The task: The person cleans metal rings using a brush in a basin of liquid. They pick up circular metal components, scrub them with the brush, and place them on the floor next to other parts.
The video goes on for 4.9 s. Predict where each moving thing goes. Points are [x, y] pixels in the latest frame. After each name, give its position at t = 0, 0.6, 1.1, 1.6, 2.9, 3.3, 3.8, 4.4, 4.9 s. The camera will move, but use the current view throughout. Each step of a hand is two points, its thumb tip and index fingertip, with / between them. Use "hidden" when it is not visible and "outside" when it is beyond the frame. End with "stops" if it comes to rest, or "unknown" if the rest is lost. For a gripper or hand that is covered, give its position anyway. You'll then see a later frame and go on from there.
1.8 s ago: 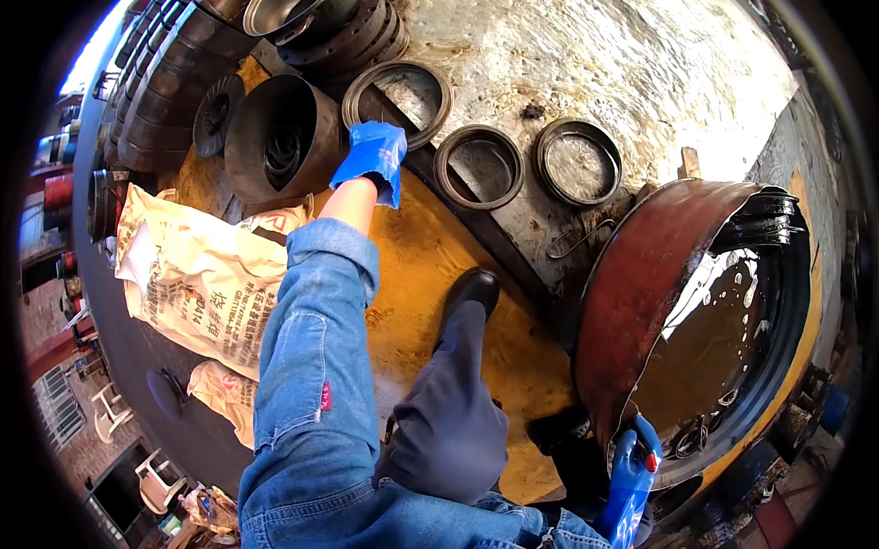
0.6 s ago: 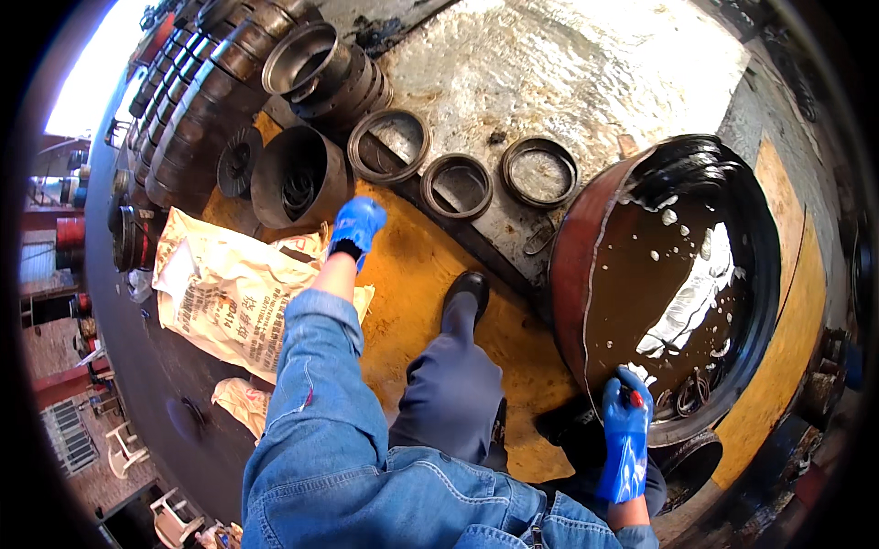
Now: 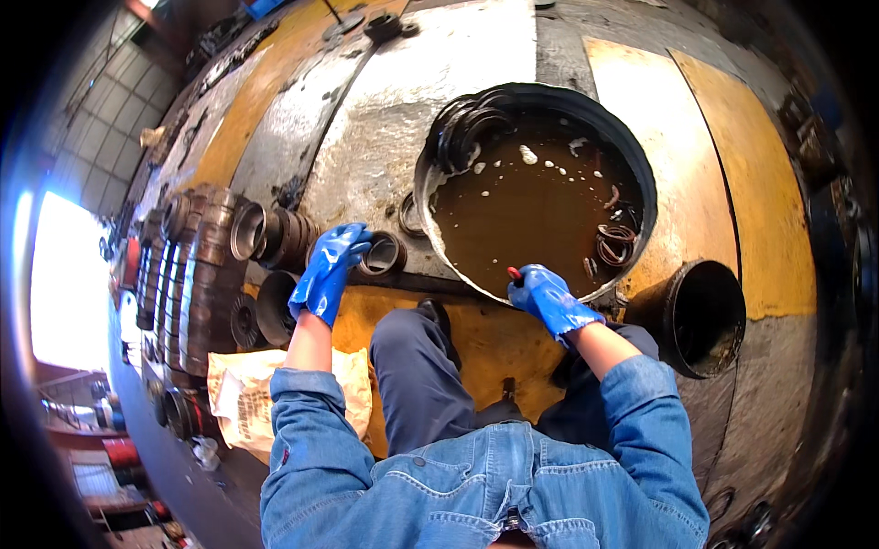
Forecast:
brush with red-tipped black handle: [516, 276] [525, 266] [518, 270] [522, 272] [562, 222] [558, 231] [519, 208] [551, 208] [558, 206]
bunch of dark metal rings: hidden [474, 138] [474, 138] [480, 140] [511, 215] [524, 234] [496, 225] [492, 224] [507, 225]
left hand: [357, 225]/[365, 226] [469, 198]/[464, 182] [487, 167]/[494, 151] [474, 127]/[484, 129] [521, 229]/[521, 223] [512, 243]/[516, 234] [488, 237]/[496, 220] [480, 226]/[484, 215] [494, 230]/[500, 216]
right hand: [515, 288]/[520, 284] [528, 278]/[531, 277] [524, 281]/[529, 278] [528, 281]/[531, 281] [555, 235]/[558, 231] [548, 238]/[552, 242] [496, 214]/[492, 215] [533, 211]/[536, 219] [547, 201]/[545, 213]

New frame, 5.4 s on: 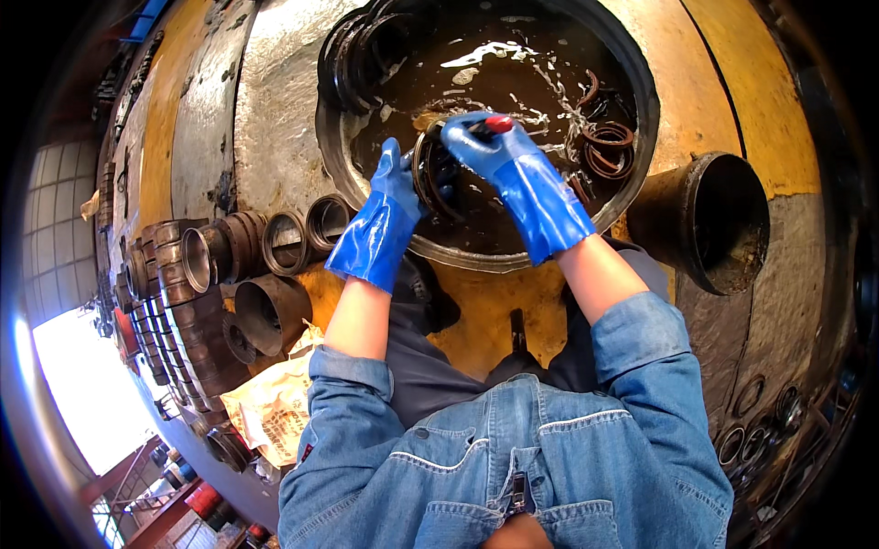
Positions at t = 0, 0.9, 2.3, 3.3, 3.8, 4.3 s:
brush with red-tipped black handle: [474, 129] [509, 180] [521, 166] [583, 133] stops
bunch of dark metal rings: [439, 173] [448, 168] [412, 140] [440, 139] [441, 128] [444, 157]
left hand: [388, 137]/[428, 145] [433, 146]/[449, 149] [353, 147]/[371, 140] [398, 140]/[399, 126] [397, 123]/[385, 105] [394, 132]/[379, 95]
right hand: [451, 135]/[448, 135] [508, 198]/[515, 192] [510, 174]/[525, 182] [502, 112]/[485, 111] [529, 111]/[497, 87] [501, 130]/[484, 112]

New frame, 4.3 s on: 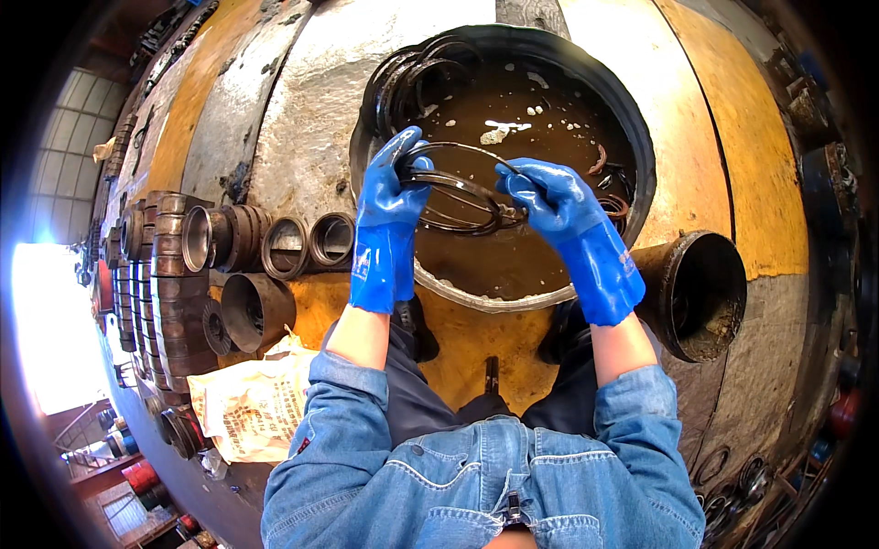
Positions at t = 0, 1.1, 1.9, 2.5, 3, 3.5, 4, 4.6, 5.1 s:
brush with red-tipped black handle: [585, 200] [585, 200] [585, 200] [585, 200] [574, 191] [516, 240] [506, 224] [531, 184] [526, 181]
bunch of dark metal rings: [460, 200] [443, 194] [427, 193] [421, 179] [419, 177] [434, 194] [468, 202] [484, 219] [455, 217]
thin metal ring: [463, 176] [615, 145] [664, 444] hidden hidden hidden hidden hidden hidden
left hand: [422, 168]/[416, 131] [420, 175]/[422, 143] [413, 173]/[417, 156] [399, 170]/[395, 149] [408, 164]/[396, 147] [430, 172]/[432, 167] [468, 189]/[474, 190] [485, 198]/[497, 200] [446, 207]/[450, 195]
right hand: [516, 186]/[504, 167] [673, 170]/[660, 157] [692, 454]/[692, 458] [629, 233]/[633, 208] [582, 200]/[569, 186] [536, 253]/[537, 240] [501, 223]/[505, 226] [510, 175]/[507, 181] [505, 182]/[508, 191]

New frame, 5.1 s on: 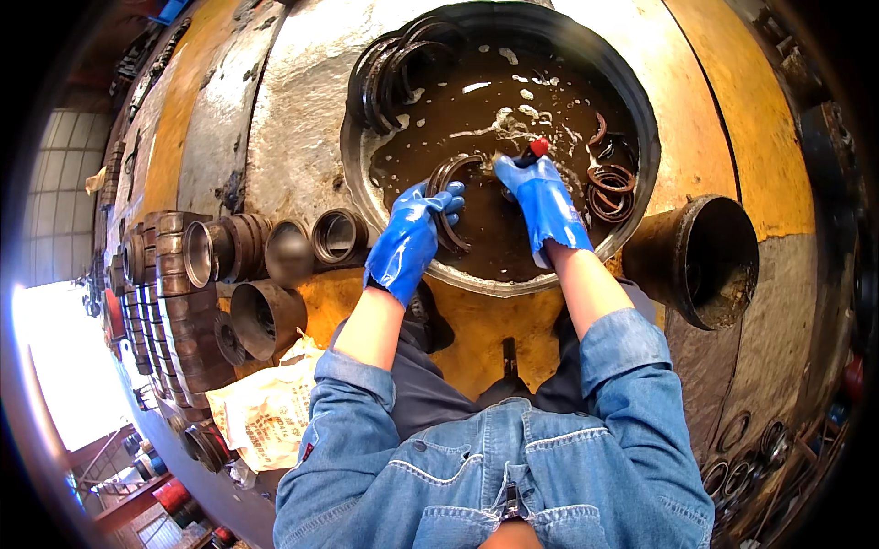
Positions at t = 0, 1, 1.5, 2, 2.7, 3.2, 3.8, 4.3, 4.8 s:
brush with red-tipped black handle: [525, 158] [489, 154] [487, 277] [505, 192] [491, 193] [492, 187] [495, 194] [560, 163] [553, 149]
bunch of dark metal rings: [456, 202] [450, 200] [450, 202] [463, 204] [461, 163] [477, 166] [478, 169] [497, 178] [471, 192]
left hand: [445, 192]/[449, 180] [418, 161]/[454, 174] [409, 158]/[449, 174] [441, 175]/[459, 176] [426, 157]/[447, 158] [451, 166]/[460, 167] [439, 166]/[448, 161] [478, 166]/[495, 171] [452, 178]/[465, 179]
right hand: [504, 160]/[508, 169] [460, 159]/[462, 157] [484, 268]/[473, 259] [489, 196]/[487, 189] [474, 191]/[465, 205] [498, 180]/[497, 167] [479, 194]/[478, 214] [548, 168]/[564, 171] [543, 143]/[540, 148]

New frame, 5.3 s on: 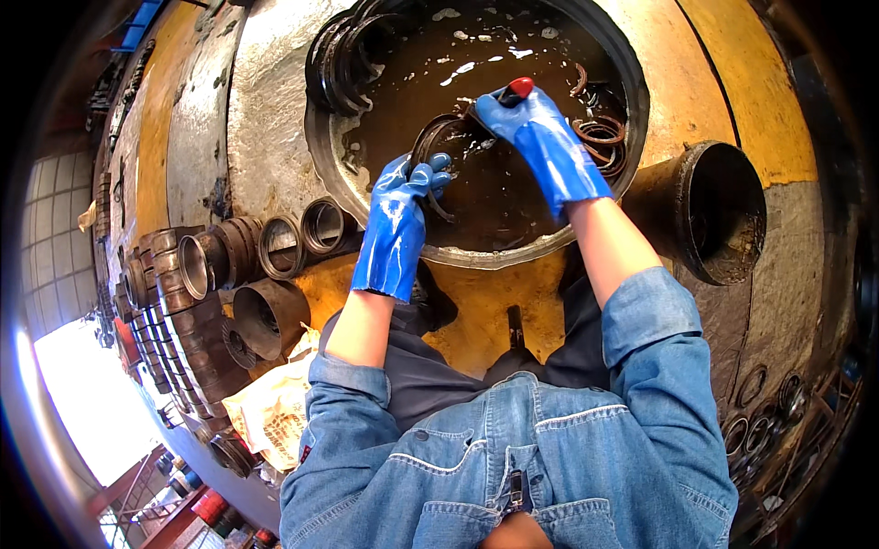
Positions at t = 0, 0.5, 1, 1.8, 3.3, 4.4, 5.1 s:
brush with red-tipped black handle: [499, 104] [484, 101] [532, 106] [454, 121] [554, 99] [520, 105] [548, 99]
bunch of dark metal rings: [441, 162] [437, 164] [468, 152] [425, 175] [456, 160] [456, 182] [484, 130]
left hand: [424, 166]/[425, 150] [428, 169]/[430, 150] [463, 150]/[473, 151] [423, 167]/[422, 158] [434, 142]/[460, 150] [436, 149]/[472, 154] [459, 138]/[471, 134]
right hand: [490, 107]/[494, 114] [466, 107]/[475, 120] [514, 109]/[524, 121] [443, 123]/[452, 133] [532, 103]/[542, 109] [504, 107]/[514, 115] [531, 101]/[542, 109]

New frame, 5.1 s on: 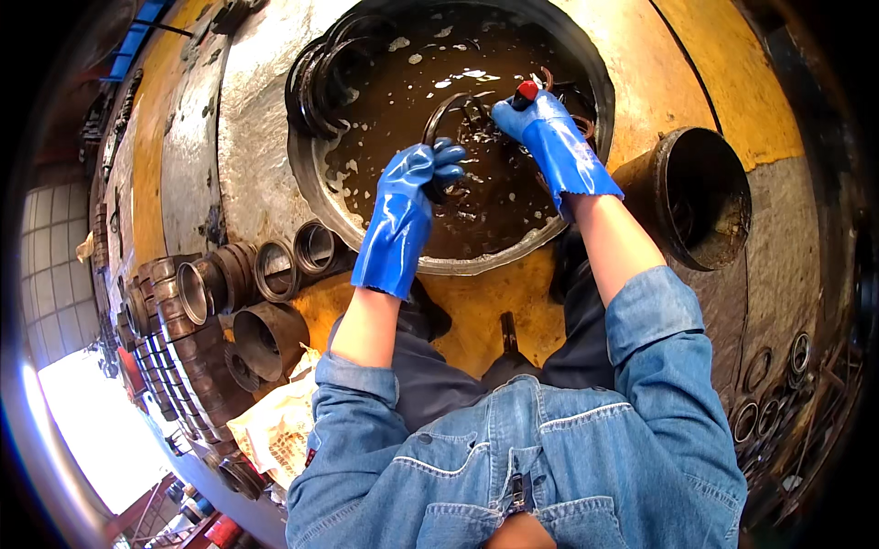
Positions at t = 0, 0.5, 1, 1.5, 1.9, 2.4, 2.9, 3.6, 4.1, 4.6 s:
brush with red-tipped black handle: [516, 104] [417, 147] [425, 136] [432, 131] [497, 113] [520, 102] [415, 143] [454, 115] [507, 100] [488, 109]
bunch of dark metal rings: [453, 141] [406, 187] [414, 183] [419, 196] [438, 176] [436, 173] [397, 195] [413, 183] [429, 155] [417, 184]
left hand: [431, 152]/[442, 147] [406, 176]/[412, 169] [408, 193]/[417, 164] [414, 194]/[420, 172] [430, 167]/[447, 166] [428, 152]/[455, 160] [391, 178]/[400, 170] [400, 178]/[404, 166] [436, 161]/[444, 155] [389, 169]/[416, 174]
right hand: [499, 109]/[512, 115] [405, 158]/[425, 165] [417, 136]/[428, 140] [418, 134]/[433, 140] [482, 117]/[495, 124] [503, 102]/[513, 113] [401, 158]/[419, 160] [444, 120]/[457, 129] [497, 97]/[508, 101] [480, 111]/[497, 122]

